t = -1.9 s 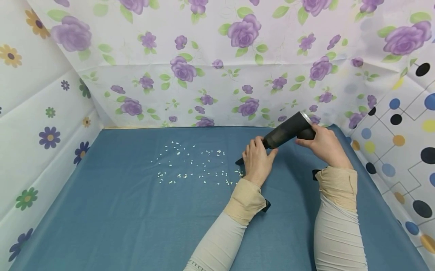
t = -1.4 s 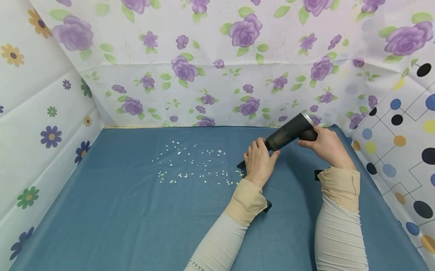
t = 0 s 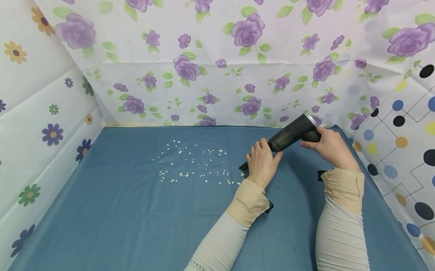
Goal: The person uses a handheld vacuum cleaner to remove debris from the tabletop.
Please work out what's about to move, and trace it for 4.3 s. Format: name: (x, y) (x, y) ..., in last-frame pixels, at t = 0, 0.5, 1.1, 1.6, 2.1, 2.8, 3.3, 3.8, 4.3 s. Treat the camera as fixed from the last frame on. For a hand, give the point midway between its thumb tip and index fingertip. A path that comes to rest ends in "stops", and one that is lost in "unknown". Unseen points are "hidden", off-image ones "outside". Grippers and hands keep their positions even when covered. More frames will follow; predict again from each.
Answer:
black handheld vacuum cleaner: (287, 135) (290, 137) (291, 136) (295, 137) (300, 139) (296, 142) (294, 142) stops
left hand: (271, 147) (273, 149) (274, 149) (277, 149) (281, 152) (279, 153) (278, 155) (277, 155) (274, 155)
right hand: (299, 139) (301, 141) (303, 141) (307, 140) (312, 140) (308, 141) (305, 145) (304, 143) (301, 146)

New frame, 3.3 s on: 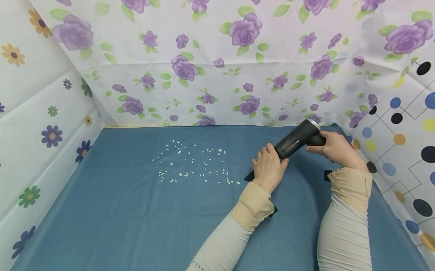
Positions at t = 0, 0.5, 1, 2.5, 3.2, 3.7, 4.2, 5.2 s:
black handheld vacuum cleaner: (293, 141) (293, 141) (290, 141) (304, 140) (309, 142) (298, 138) (289, 139) (280, 141)
left hand: (276, 154) (276, 153) (273, 154) (285, 154) (290, 157) (280, 153) (272, 153) (264, 155)
right hand: (303, 144) (303, 142) (299, 145) (314, 141) (319, 143) (309, 141) (299, 140) (292, 144)

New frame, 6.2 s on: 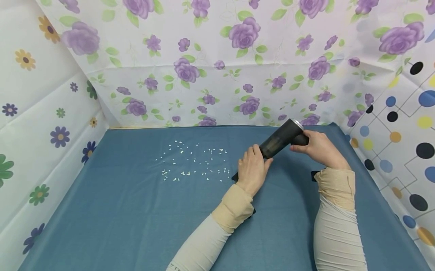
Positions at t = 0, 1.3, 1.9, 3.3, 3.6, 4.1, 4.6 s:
black handheld vacuum cleaner: (277, 141) (275, 137) (273, 136) (271, 135) (269, 132) (269, 131) (269, 128)
left hand: (261, 154) (259, 150) (258, 149) (255, 146) (253, 143) (253, 142) (253, 139)
right hand: (288, 144) (286, 139) (285, 139) (282, 138) (281, 136) stops

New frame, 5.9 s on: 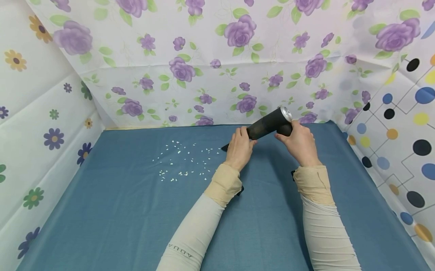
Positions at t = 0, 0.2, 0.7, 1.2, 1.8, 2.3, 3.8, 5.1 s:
black handheld vacuum cleaner: (264, 126) (264, 126) (262, 126) (261, 127) (261, 127) (259, 127) (253, 127) (250, 127)
left hand: (249, 136) (248, 135) (247, 136) (246, 137) (246, 137) (244, 136) (238, 136) (234, 136)
right hand: (277, 132) (277, 132) (275, 132) (274, 133) (274, 133) (272, 132) (266, 133) (263, 133)

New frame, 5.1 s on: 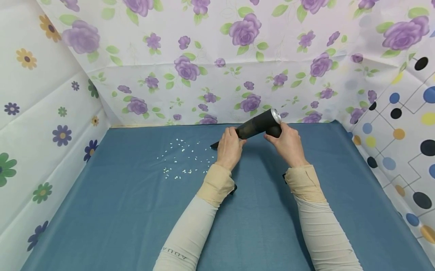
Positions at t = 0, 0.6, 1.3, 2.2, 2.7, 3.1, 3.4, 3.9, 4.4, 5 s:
black handheld vacuum cleaner: (254, 126) (255, 127) (257, 131) (260, 135) (263, 135) (266, 136) (268, 138) (266, 140) (264, 137) (257, 136)
left hand: (238, 135) (240, 137) (242, 140) (246, 145) (249, 147) (252, 148) (254, 151) (252, 152) (250, 150) (243, 147)
right hand: (267, 132) (268, 133) (270, 134) (274, 134) (276, 135) (278, 136) (279, 139) (278, 142) (275, 138) (271, 135)

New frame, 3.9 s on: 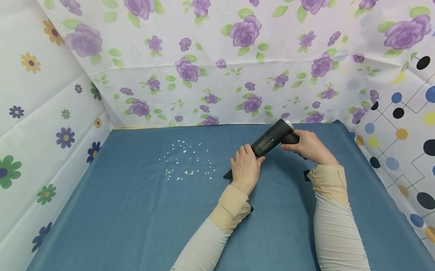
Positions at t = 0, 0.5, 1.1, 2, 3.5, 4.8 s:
black handheld vacuum cleaner: (268, 140) (265, 138) (258, 137) (255, 140) (251, 138) (253, 134)
left hand: (254, 153) (251, 150) (244, 148) (241, 151) (236, 149) (239, 145)
right hand: (279, 143) (277, 138) (272, 135) (266, 140) (262, 139) (266, 134)

